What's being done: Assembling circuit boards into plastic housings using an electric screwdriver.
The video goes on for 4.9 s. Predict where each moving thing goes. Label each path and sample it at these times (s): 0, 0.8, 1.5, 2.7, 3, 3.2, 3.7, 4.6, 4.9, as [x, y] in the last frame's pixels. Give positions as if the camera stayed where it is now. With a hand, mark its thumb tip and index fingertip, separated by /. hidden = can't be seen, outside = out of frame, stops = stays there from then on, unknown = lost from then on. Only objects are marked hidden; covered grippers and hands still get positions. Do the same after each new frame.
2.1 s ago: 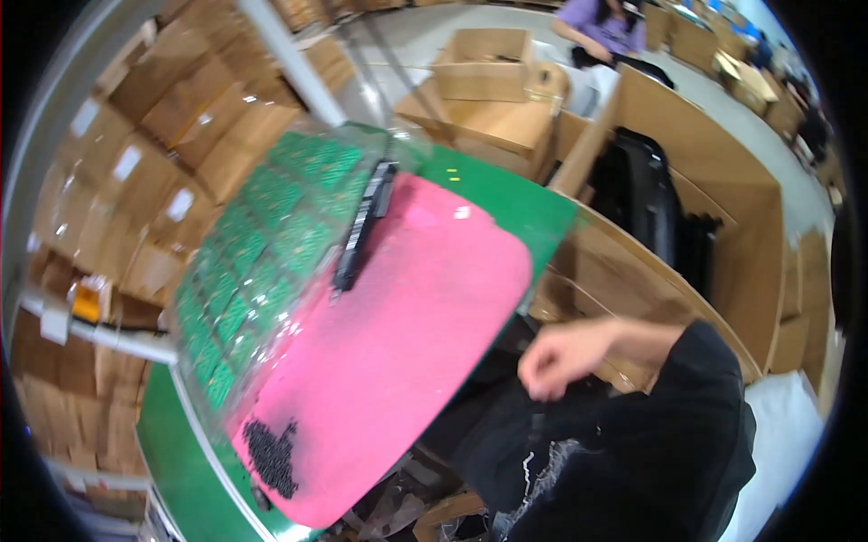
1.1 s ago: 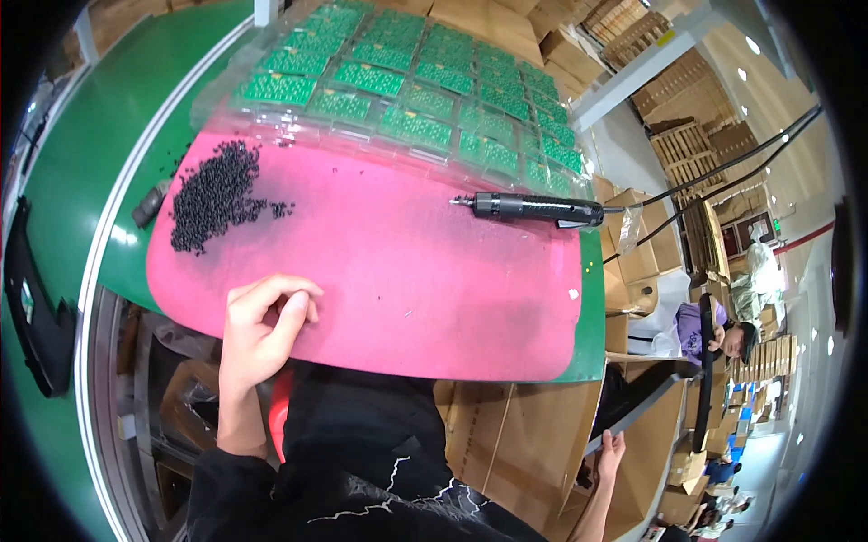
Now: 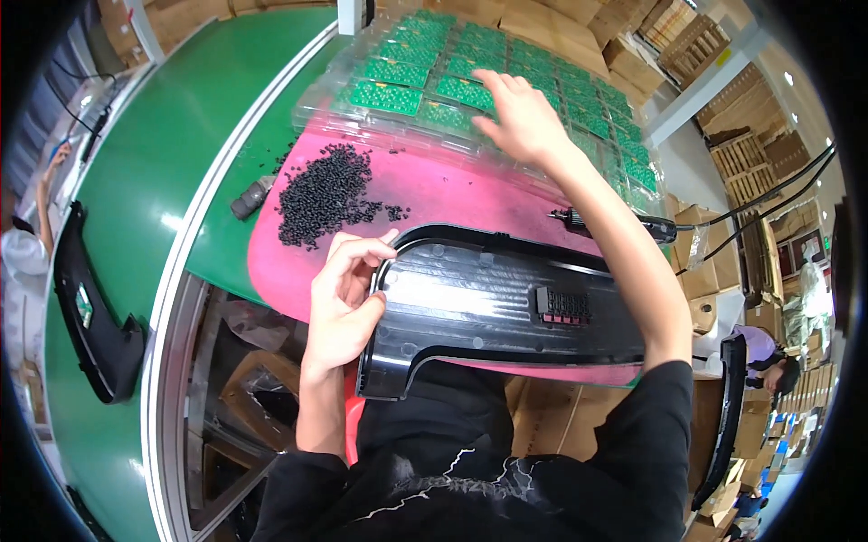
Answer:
green circuit board: hidden [592, 329] [555, 316] [559, 313] [558, 313] [560, 312] [566, 308] stops
black electric screwdriver: [624, 225] [624, 225] [624, 225] [624, 225] [624, 190] [627, 185] [689, 283] [687, 363] [683, 364]
left hand: [377, 301]/[393, 255] [542, 401]/[538, 310] [522, 335]/[541, 291] [532, 336]/[549, 284] [534, 336]/[548, 284] [536, 334]/[549, 282] [560, 331]/[567, 314] [564, 347]/[571, 335] [558, 356]/[559, 344]
right hand: [483, 122]/[484, 77] [575, 369]/[622, 258] [573, 344]/[587, 302] [662, 240]/[672, 216] [658, 179]/[681, 170] [631, 171]/[619, 162] [742, 277]/[697, 233] [753, 422]/[751, 346] [740, 422]/[742, 353]

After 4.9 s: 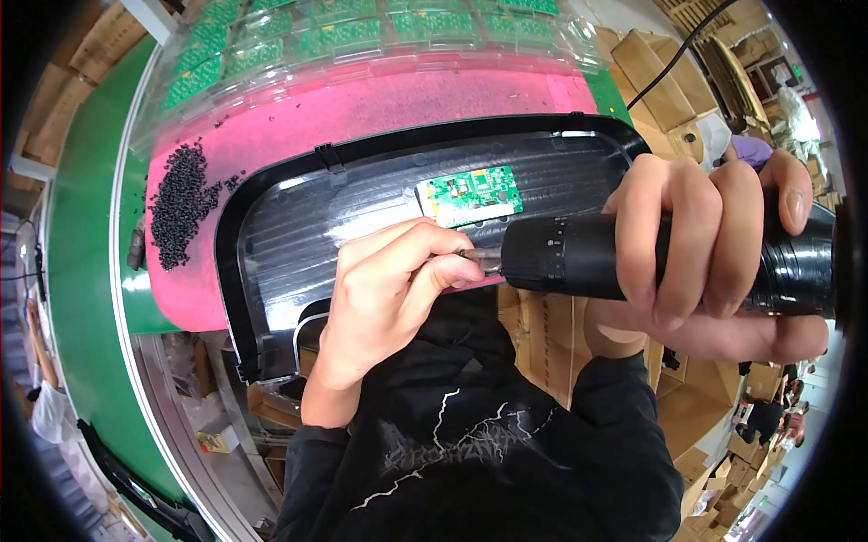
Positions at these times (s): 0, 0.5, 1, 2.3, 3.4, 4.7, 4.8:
black electric screwdriver: [658, 257] [619, 185] [627, 154] [605, 133] [593, 266] [493, 199] [479, 169]
left hand: [470, 265]/[463, 249] [456, 238]/[453, 220] [461, 242]/[451, 199] [460, 240]/[450, 200] [437, 251]/[429, 238] [430, 255]/[428, 237] [425, 247]/[417, 227]
right hand: [791, 356]/[784, 216] [801, 278]/[742, 130] [794, 286]/[729, 96] [766, 158]/[654, 46] [789, 435]/[794, 221] [744, 424]/[695, 92] [765, 387]/[630, 29]

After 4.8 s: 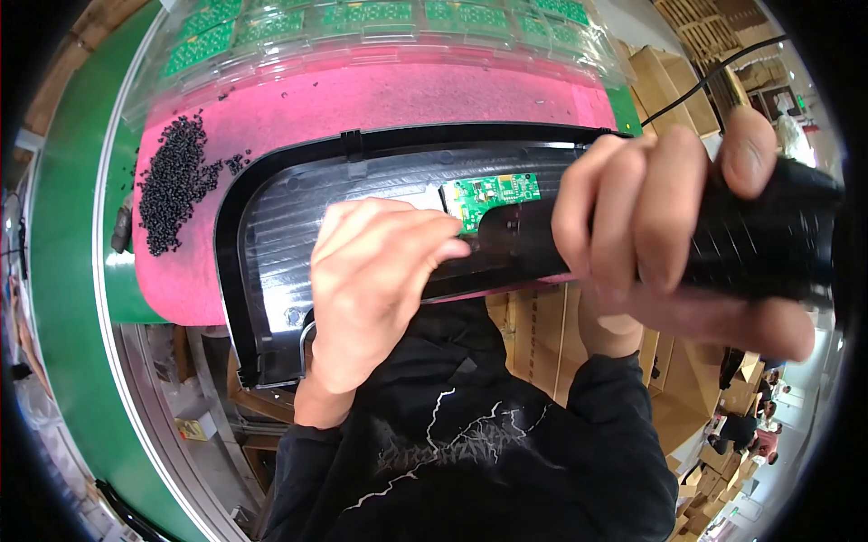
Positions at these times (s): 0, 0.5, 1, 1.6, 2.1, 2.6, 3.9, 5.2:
black electric screwdriver: [651, 237] [612, 109] [600, 81] [621, 227] [630, 242] [627, 173] [660, 260] [643, 123]
left hand: [448, 251]/[445, 231] [448, 245]/[428, 245] [425, 233]/[420, 226] [441, 254]/[423, 239] [431, 252]/[432, 235] [424, 225]/[413, 229] [462, 271]/[455, 234] [159, 333]/[191, 346]
right hand: [773, 407]/[751, 129] [718, 193]/[570, 52] [671, 139]/[507, 21] [774, 370]/[718, 113] [785, 404]/[719, 88] [731, 264]/[555, 81] [768, 396]/[768, 185] [709, 185]/[605, 76]

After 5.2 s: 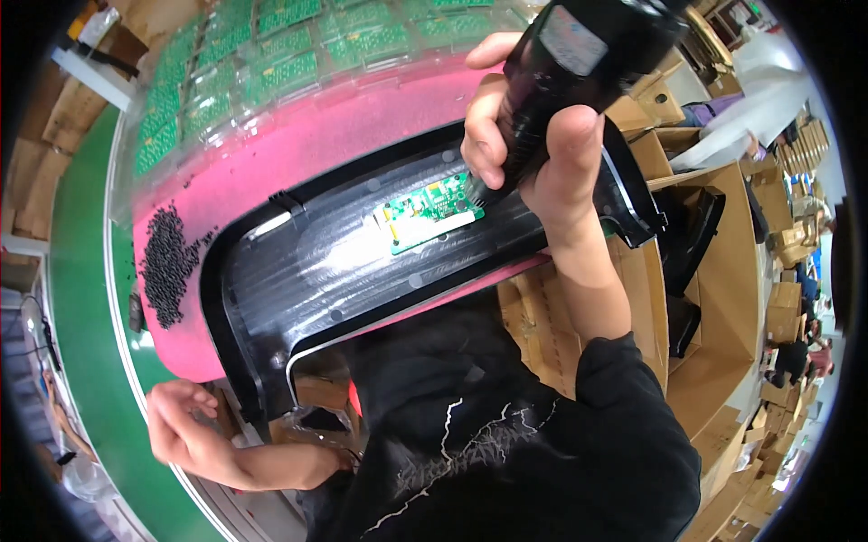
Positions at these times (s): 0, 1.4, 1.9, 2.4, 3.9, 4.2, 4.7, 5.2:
black electric screwdriver: [556, 81] [507, 73] stops
black plastic housing: hidden [676, 253] [676, 241] [747, 286] [406, 246] stops
green circuit board: hidden hidden hidden hidden [390, 66] [416, 192] [428, 242] [416, 237]
left hand: [174, 387]/[203, 395] [128, 465]/[123, 449] [128, 405]/[120, 387] [270, 406]/[277, 346] [253, 415]/[191, 380] [367, 295]/[298, 218] [376, 279]/[360, 221] [372, 275]/[354, 217]
right hand: [584, 116]/[465, 55] [640, 275]/[656, 285] [652, 263]/[650, 268] [786, 186]/[766, 176] [352, 95]/outside [397, 286]/[385, 101] [464, 243]/[453, 185] [460, 235]/[445, 180]

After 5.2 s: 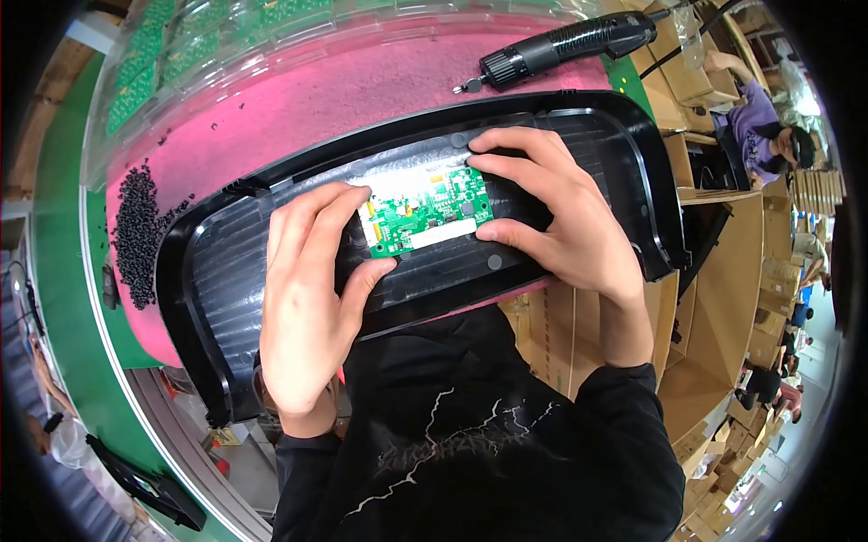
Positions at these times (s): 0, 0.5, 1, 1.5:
black plastic housing: [414, 214] [414, 214] [406, 220] [356, 232]
green circuit board: [426, 210] [429, 207] [456, 198] [467, 176]
left hand: [377, 265]/[362, 196] [381, 264]/[365, 196] [408, 277]/[369, 185] [145, 313]/[124, 296]

